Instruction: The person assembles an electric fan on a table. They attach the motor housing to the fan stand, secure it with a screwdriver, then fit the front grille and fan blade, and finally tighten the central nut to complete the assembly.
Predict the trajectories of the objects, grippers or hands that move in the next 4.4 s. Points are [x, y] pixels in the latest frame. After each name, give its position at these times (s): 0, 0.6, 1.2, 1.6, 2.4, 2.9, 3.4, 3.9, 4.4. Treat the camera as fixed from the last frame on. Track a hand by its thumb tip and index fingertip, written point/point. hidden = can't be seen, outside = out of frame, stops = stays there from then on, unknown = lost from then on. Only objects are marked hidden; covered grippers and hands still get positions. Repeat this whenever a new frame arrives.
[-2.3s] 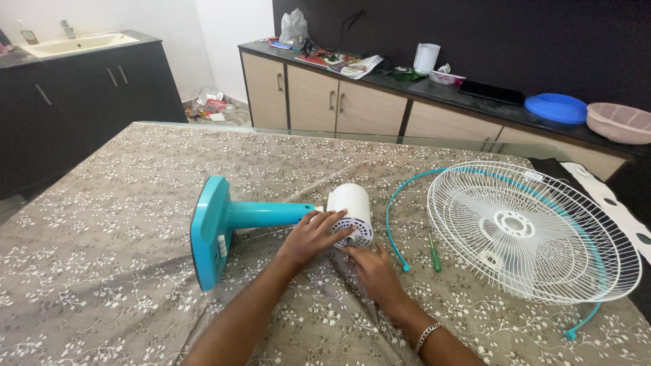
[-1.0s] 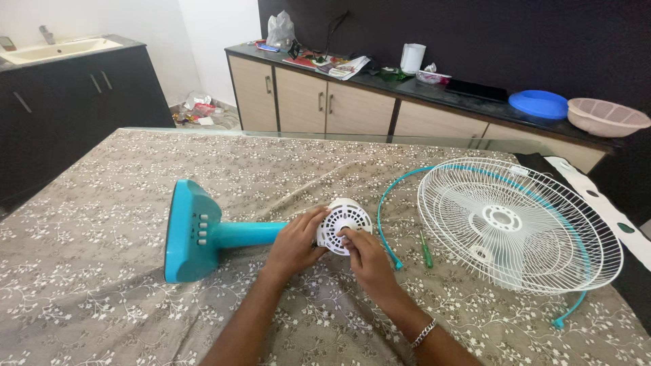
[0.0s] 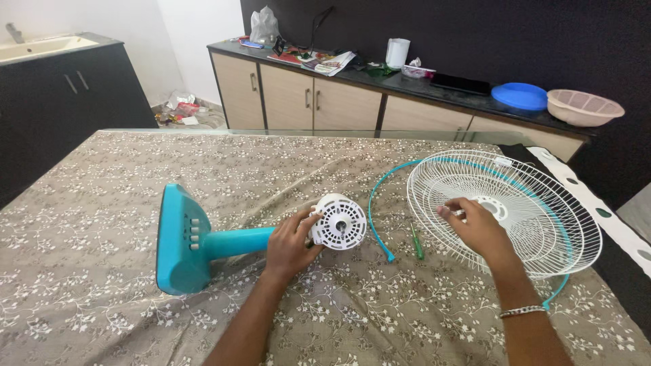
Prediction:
teal fan stand with white motor housing: [239, 242] [240, 241] [241, 238] [239, 235] [238, 238] [236, 240] [230, 244] [223, 238] [235, 238]
white wire rear grille with perforated hub: [492, 208] [489, 208] [400, 165] [339, 191] [335, 208] [336, 219] [331, 219] [331, 218] [335, 216]
left hand: [323, 244]/[317, 214] [323, 246]/[322, 218] [326, 238]/[322, 215] [308, 217]/[309, 203] [310, 214]/[313, 201] [309, 217]/[313, 204] [307, 218]/[311, 205] [277, 190]/[288, 182] [255, 168]/[253, 142]
right hand: [439, 211]/[450, 208] [462, 248]/[458, 243] [422, 273]/[416, 273] [385, 319]/[374, 318] [384, 313]/[372, 308] [354, 236]/[356, 213] [337, 218]/[333, 208] [338, 215]/[334, 207] [336, 210]/[336, 205]

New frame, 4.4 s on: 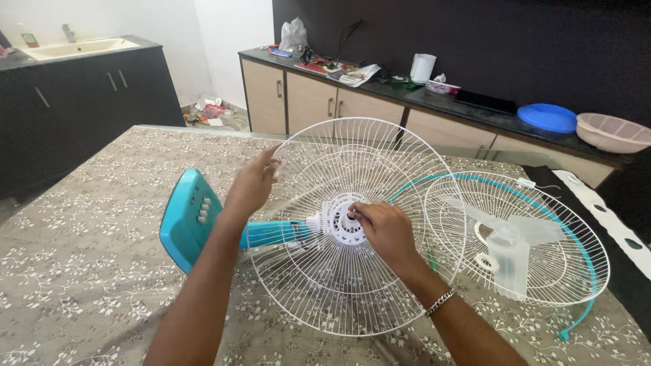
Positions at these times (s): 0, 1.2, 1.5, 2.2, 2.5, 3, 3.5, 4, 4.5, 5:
teal fan stand with white motor housing: [252, 234] [254, 233] [254, 231] [238, 234] [247, 234] stops
left hand: [277, 168]/[276, 144] [259, 186]/[257, 176] [261, 183]/[261, 173] [328, 204]/[323, 174] [352, 217]/[351, 202] [350, 216]/[347, 205] [350, 213]/[357, 206] [353, 223]/[358, 208] stops
right hand: [352, 215]/[352, 210] [353, 208]/[347, 199] [352, 211]/[349, 206] [353, 209]/[348, 204] [356, 213]/[357, 207] [437, 196]/[441, 190] [430, 173]/[431, 171] [426, 172]/[426, 170] [464, 194]/[461, 197] [472, 265]/[482, 249]

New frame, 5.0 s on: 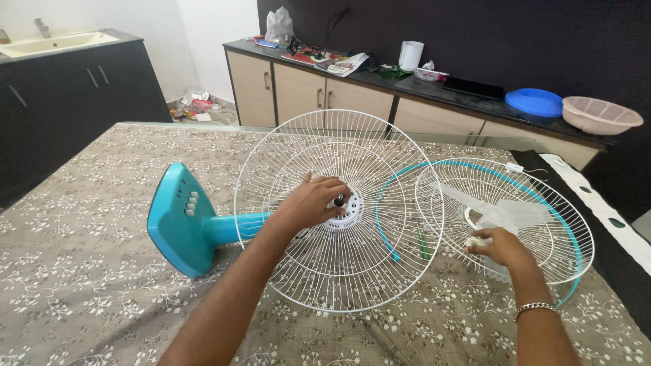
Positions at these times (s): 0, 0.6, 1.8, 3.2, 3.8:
white plastic locking ring nut: [477, 243] [478, 231] [341, 194] [337, 205] [337, 203]
left hand: [344, 214]/[349, 198] [344, 220]/[347, 201] [341, 220]/[339, 174] [339, 228]/[342, 188] [343, 224]/[343, 181]
right hand: [465, 251]/[474, 235] [467, 228]/[474, 228] [336, 216]/[342, 180] [340, 202]/[341, 196] [340, 201]/[340, 197]

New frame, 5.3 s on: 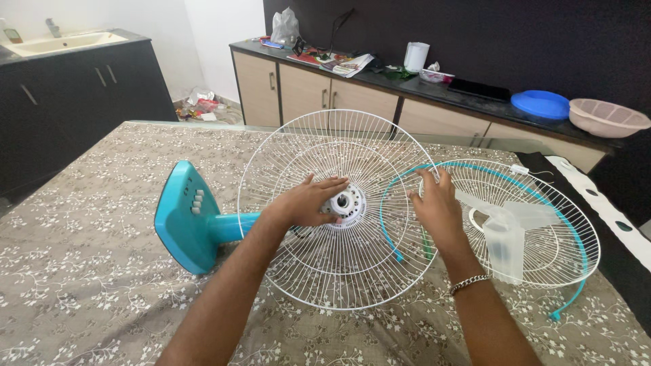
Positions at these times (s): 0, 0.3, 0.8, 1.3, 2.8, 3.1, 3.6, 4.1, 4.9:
left hand: [341, 223]/[347, 182] [337, 231]/[350, 181] [335, 234]/[348, 165] [336, 233]/[345, 161] stops
right hand: [407, 193]/[419, 171] [410, 200]/[417, 181] [372, 210]/[389, 180] [343, 223]/[344, 194] [341, 227]/[351, 192] [335, 227]/[348, 181] [337, 218]/[352, 196] [336, 220]/[351, 197] [343, 214]/[359, 204]

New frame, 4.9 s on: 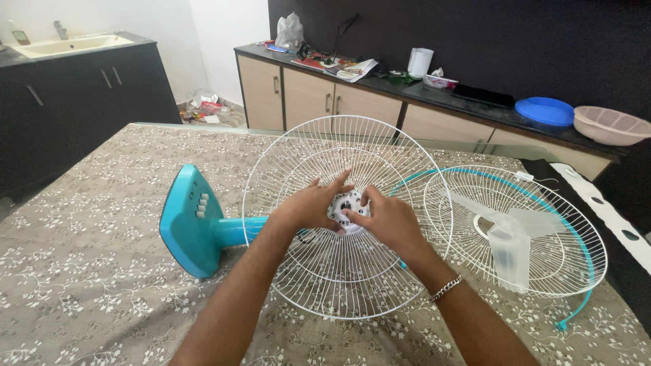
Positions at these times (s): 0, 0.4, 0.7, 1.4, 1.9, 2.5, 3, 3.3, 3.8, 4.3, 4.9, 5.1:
right hand: [348, 220]/[364, 210] [350, 221]/[363, 207] [354, 225]/[349, 199] [347, 228]/[344, 197] [335, 218]/[352, 197] [333, 218]/[348, 196] [351, 227]/[346, 199] [343, 227]/[352, 195] [341, 226]/[350, 196] [341, 223]/[360, 207] [345, 226]/[344, 192] [335, 219]/[347, 193]

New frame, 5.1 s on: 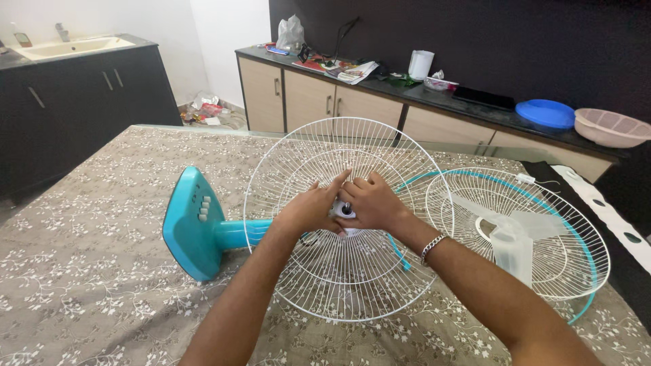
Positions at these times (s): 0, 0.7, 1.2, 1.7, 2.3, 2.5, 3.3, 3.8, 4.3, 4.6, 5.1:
right hand: [335, 221]/[347, 195] [348, 230]/[356, 202] [341, 226]/[353, 206] [359, 224]/[346, 199] [343, 229]/[351, 199] [341, 228]/[352, 200] [346, 229]/[350, 196] [356, 225]/[348, 193] [342, 228]/[353, 201] [335, 224]/[357, 207] [350, 226]/[347, 197]

